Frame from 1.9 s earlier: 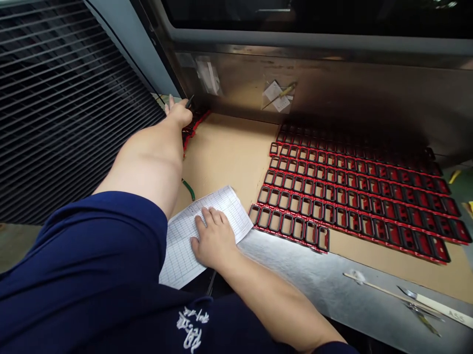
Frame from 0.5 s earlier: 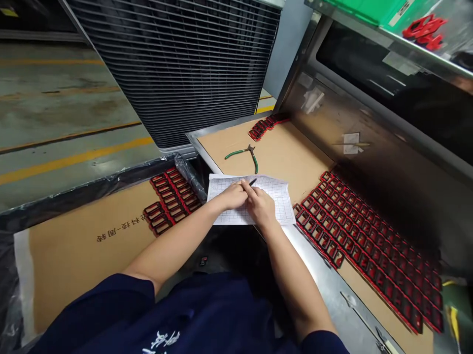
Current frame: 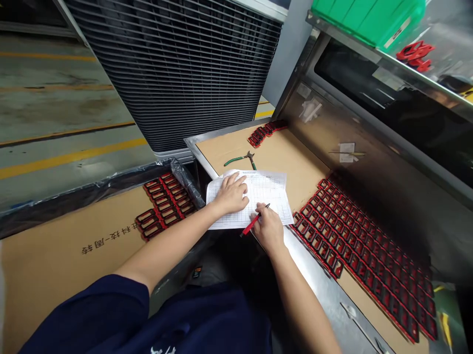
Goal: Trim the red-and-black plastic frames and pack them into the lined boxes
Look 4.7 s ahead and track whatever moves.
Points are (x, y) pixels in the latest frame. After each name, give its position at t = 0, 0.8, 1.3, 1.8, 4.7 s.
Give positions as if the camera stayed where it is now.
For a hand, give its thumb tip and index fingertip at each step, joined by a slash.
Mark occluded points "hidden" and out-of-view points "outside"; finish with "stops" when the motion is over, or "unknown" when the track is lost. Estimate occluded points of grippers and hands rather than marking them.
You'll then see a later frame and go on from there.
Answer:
red and black pen: (255, 220) (326, 289) (294, 261) (262, 202) hidden
white paper form with printed grid: (248, 201) (251, 225) (247, 221) (240, 212) (247, 213)
left hand: (246, 198)/(249, 194) (259, 223)/(266, 203) (256, 214)/(258, 196) (246, 202)/(248, 185) (240, 183)/(246, 187)
right hand: (254, 216)/(253, 212) (321, 286)/(316, 274) (289, 250)/(293, 216) (258, 203)/(264, 191) unknown

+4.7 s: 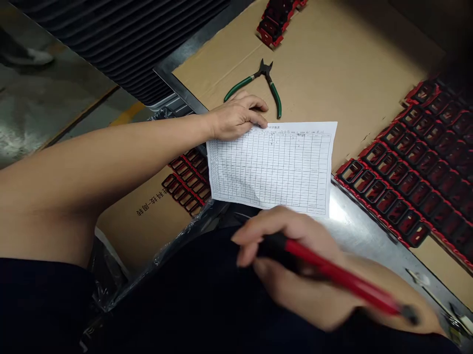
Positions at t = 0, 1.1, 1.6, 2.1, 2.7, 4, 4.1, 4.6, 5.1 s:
red and black pen: hidden (336, 170) (333, 160) (340, 167) (326, 186) (325, 166) (326, 166) (326, 161) (326, 161)
white paper form with printed grid: (270, 167) (271, 172) (267, 173) (269, 173) (260, 172) (255, 173) stops

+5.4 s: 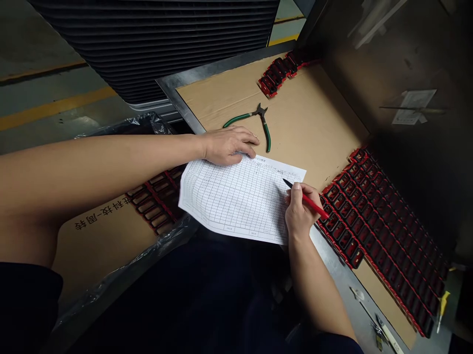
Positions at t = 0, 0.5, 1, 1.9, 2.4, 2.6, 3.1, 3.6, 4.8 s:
red and black pen: (306, 199) (269, 214) (276, 211) (282, 197) (285, 185) (284, 183) (292, 175) (304, 187) (303, 190)
white paper form with printed grid: (241, 199) (245, 197) (251, 197) (249, 196) (248, 196) (248, 195) (245, 192) (246, 191) (253, 192)
left hand: (240, 157)/(254, 160) (240, 155)/(253, 156) (245, 152)/(253, 157) (238, 145)/(249, 156) (239, 154)/(249, 155) (236, 172)/(252, 159) (246, 177)/(249, 162) (241, 175)/(241, 157) (252, 171)/(244, 152)
right hand: (295, 185)/(292, 187) (252, 211)/(255, 196) (261, 210)/(264, 191) (260, 208)/(284, 177) (258, 199)/(291, 167) (256, 198)/(289, 166) (261, 188)/(299, 154) (304, 173)/(292, 173) (288, 177)/(287, 178)

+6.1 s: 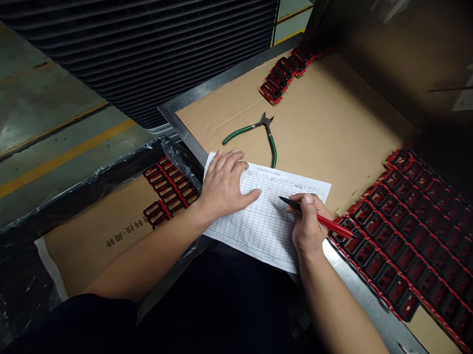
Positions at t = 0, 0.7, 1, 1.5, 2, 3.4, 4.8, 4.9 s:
red and black pen: (318, 217) (290, 223) (295, 208) (293, 197) (296, 197) (300, 198) (307, 198) (310, 197)
white paper form with printed grid: (262, 213) (258, 213) (256, 215) (256, 215) (255, 216) (253, 217) (258, 213) (258, 214)
left hand: (257, 189)/(250, 169) (246, 191)/(247, 165) (241, 191)/(245, 162) (236, 190)/(241, 158) (235, 191)/(239, 167) (228, 176)/(238, 167) (222, 164)/(241, 163) (224, 163)/(241, 164)
right hand: (305, 195)/(289, 201) (267, 210)/(261, 204) (277, 202)/(282, 184) (269, 204)/(297, 173) (272, 203)/(300, 174) (282, 199)/(302, 175) (290, 181)/(290, 188) (294, 179)/(296, 186)

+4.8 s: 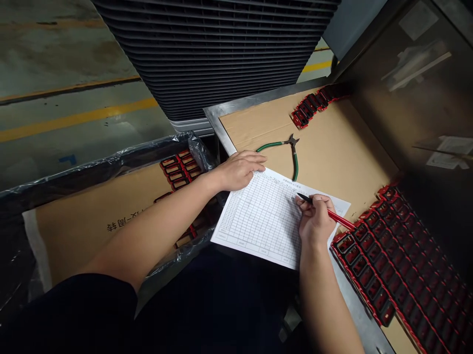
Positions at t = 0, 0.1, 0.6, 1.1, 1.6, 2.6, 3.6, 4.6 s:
red and black pen: (327, 211) (328, 210) (358, 226) (293, 205) (289, 207) (293, 219) (290, 203) (288, 201)
left hand: (252, 170)/(266, 172) (253, 169)/(266, 172) (253, 170)/(265, 173) (257, 177)/(265, 173) (259, 177)/(266, 173) (254, 169)/(266, 173) stops
right hand: (313, 195)/(312, 201) (316, 194)/(316, 200) (357, 209)/(346, 208) (279, 191)/(279, 195) (271, 193)/(272, 197) (274, 200)/(273, 204) (275, 190)/(274, 194) (271, 189)/(273, 193)

